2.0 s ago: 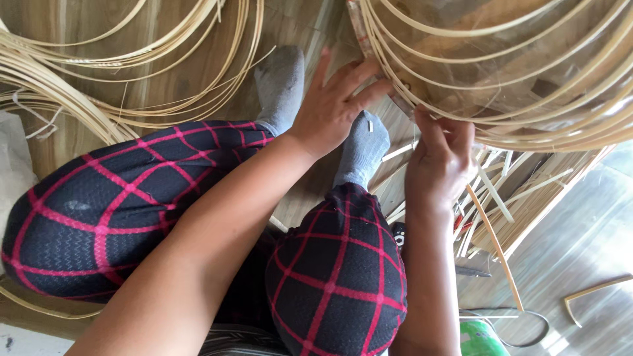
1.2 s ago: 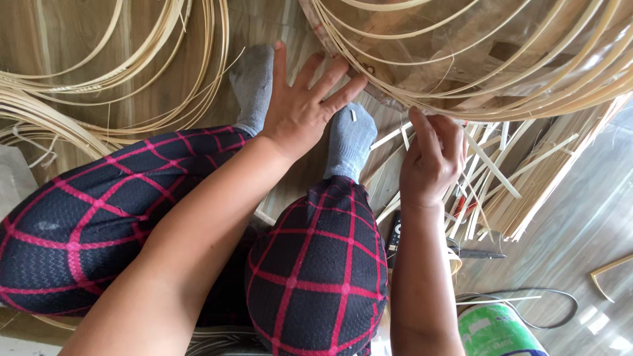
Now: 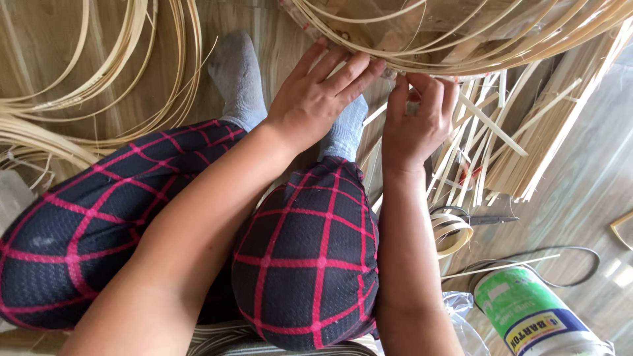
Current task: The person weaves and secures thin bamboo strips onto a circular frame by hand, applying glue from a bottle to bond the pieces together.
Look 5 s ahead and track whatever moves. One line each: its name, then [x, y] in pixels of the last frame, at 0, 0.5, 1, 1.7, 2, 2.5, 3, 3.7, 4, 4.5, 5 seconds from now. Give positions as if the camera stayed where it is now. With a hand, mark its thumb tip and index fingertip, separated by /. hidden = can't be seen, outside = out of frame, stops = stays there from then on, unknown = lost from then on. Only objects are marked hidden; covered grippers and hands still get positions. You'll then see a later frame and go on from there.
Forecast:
round bamboo strip frame on mold: [450, 28] [441, 28] [448, 40] [435, 31] [440, 22] [450, 7] [430, 17] [422, 18] [421, 18] outside [417, 5]
left hand: [345, 90]/[380, 61] [347, 89]/[380, 58] [350, 87]/[379, 57] [346, 91]/[373, 62] [342, 95]/[366, 64] [333, 93]/[355, 56] [331, 93]/[360, 63] [338, 96]/[367, 64] [342, 100]/[365, 65] [298, 74]/[325, 39] [301, 81]/[325, 43]
right hand: [405, 78]/[411, 80] [395, 71]/[399, 83] [368, 88]/[370, 81] [389, 87]/[386, 63] [380, 84]/[377, 63] [373, 93]/[370, 72] [379, 84]/[371, 67] [387, 98]/[387, 78] [383, 85]/[377, 68] [361, 94]/[355, 70] [343, 77]/[327, 53]

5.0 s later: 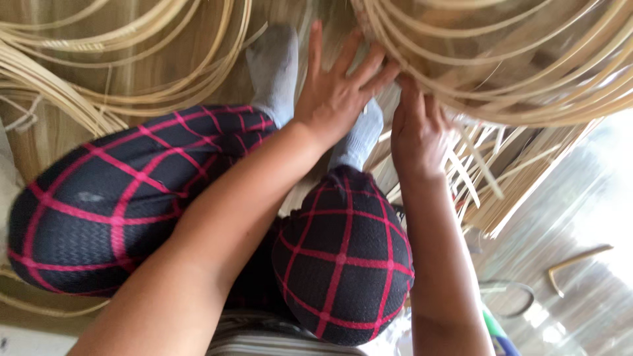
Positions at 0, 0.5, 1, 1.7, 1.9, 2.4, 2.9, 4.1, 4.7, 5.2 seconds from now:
round bamboo strip frame on mold: [500, 49] outside outside [515, 42] [508, 48] [505, 48] [511, 61] [543, 45] [525, 50] [521, 57]
left hand: [359, 89]/[397, 61] [339, 11]/outside [404, 105]/[410, 85] [390, 88]/[380, 68] [390, 85]/[381, 66] [394, 98]/[385, 87] [392, 104]/[424, 87] [385, 88]/[415, 64] stops
right hand: [409, 96]/[403, 72] [439, 123]/[442, 113] [532, 133]/[541, 130] [451, 161]/[459, 156] [461, 136]/[477, 132] [464, 110]/[473, 115] [419, 164]/[422, 159] [455, 116]/[454, 102] [446, 104]/[442, 87] [443, 102]/[440, 86]

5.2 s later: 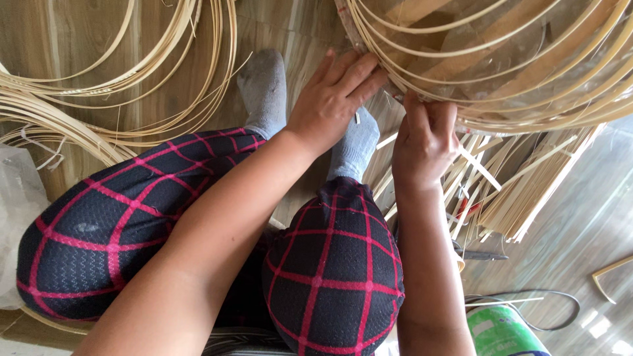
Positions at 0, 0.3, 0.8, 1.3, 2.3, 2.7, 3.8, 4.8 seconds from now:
round bamboo strip frame on mold: [490, 54] [500, 66] [495, 78] [494, 74] [494, 80] [495, 84] [486, 85] [484, 91]
left hand: [359, 96]/[385, 68] [352, 96]/[387, 73] [343, 94]/[391, 76] [344, 94]/[387, 75] [382, 111]/[408, 88] [382, 108]/[409, 85] [389, 118]/[421, 103] [362, 105]/[390, 84]
right hand: [416, 106]/[409, 91] [418, 105]/[413, 90] [416, 105]/[413, 90] [429, 124]/[420, 110] [432, 114]/[434, 129] [396, 114]/[404, 120] [446, 114]/[439, 113] [405, 136]/[413, 107]

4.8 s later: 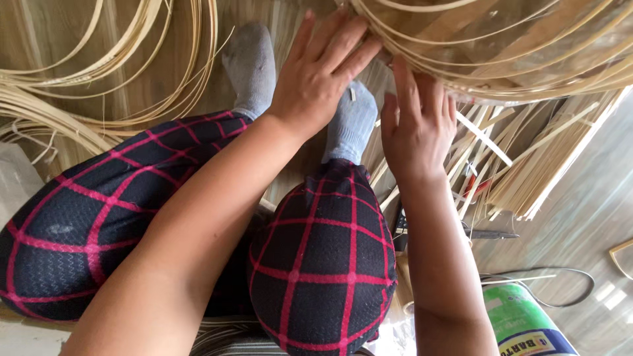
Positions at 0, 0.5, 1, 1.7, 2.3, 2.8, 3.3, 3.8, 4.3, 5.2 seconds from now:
round bamboo strip frame on mold: [490, 40] [506, 12] [503, 5] outside outside outside outside outside outside outside
left hand: [350, 70]/[378, 42] [348, 67]/[375, 26] [345, 75]/[377, 44] [400, 82]/[440, 66] [416, 72]/[476, 50] [408, 77]/[468, 58] [408, 79]/[465, 64] [406, 75]/[454, 66] [428, 84]/[492, 64] [432, 83]/[509, 66]
right hand: [400, 103]/[405, 67] [400, 85]/[396, 43] [383, 97]/[397, 54] [469, 72]/[498, 47] [481, 46]/[475, 64] [487, 61]/[482, 62] [527, 56]/[515, 65] [509, 61]/[489, 66] [513, 54]/[485, 67] [563, 52]/[549, 66]

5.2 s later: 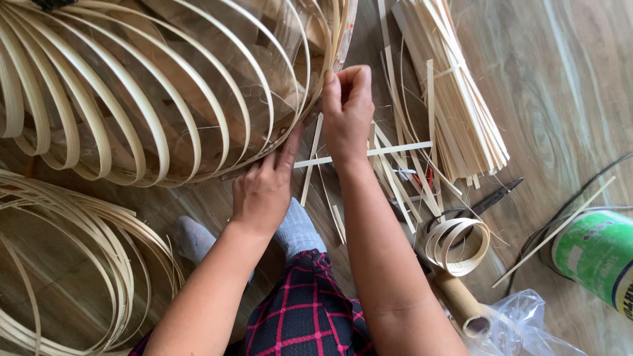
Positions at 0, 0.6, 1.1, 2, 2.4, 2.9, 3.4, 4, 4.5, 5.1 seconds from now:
round bamboo strip frame on mold: [168, 69] [180, 80] [168, 80] [165, 93] [182, 103] [168, 100] [172, 104] [205, 92] [212, 100] [180, 88]
left hand: [280, 164]/[299, 120] [295, 152]/[308, 107] [285, 161]/[289, 122] [281, 169]/[284, 132] [275, 173]/[280, 142] [282, 167]/[293, 122] [282, 172]/[290, 130] [263, 173]/[275, 141] [273, 173]/[286, 139] [265, 172]/[280, 138]
right hand: [332, 73]/[339, 83] [322, 83]/[332, 90] [310, 101]/[321, 103] [312, 105]/[317, 93] [313, 107]/[311, 100] [311, 107]/[308, 101] [316, 112]/[316, 99] [292, 128]/[300, 128] [303, 122]/[308, 117] [301, 124]/[309, 127]

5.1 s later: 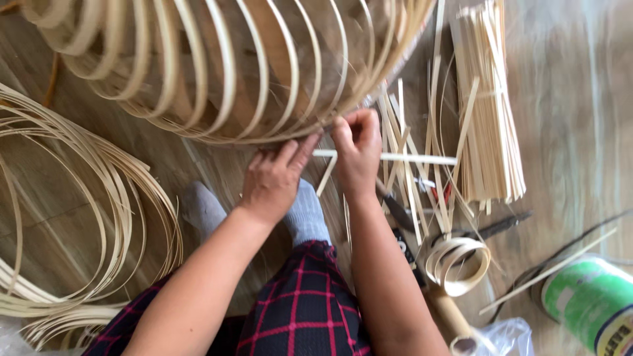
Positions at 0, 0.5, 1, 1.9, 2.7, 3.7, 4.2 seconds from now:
round bamboo strip frame on mold: [232, 51] [246, 58] [241, 65] [237, 41] [198, 33] outside [158, 12]
left hand: [294, 155]/[320, 126] [297, 160]/[318, 128] [291, 158]/[315, 127] [286, 170]/[309, 139] [214, 181]/[213, 160] [173, 170]/[180, 160] [146, 194]/[149, 176]
right hand: [340, 116]/[346, 122] [342, 115]/[347, 122] [333, 119]/[338, 112] [348, 134]/[352, 122] [333, 128]/[342, 101] [346, 79]/[340, 68] [335, 91]/[328, 80]

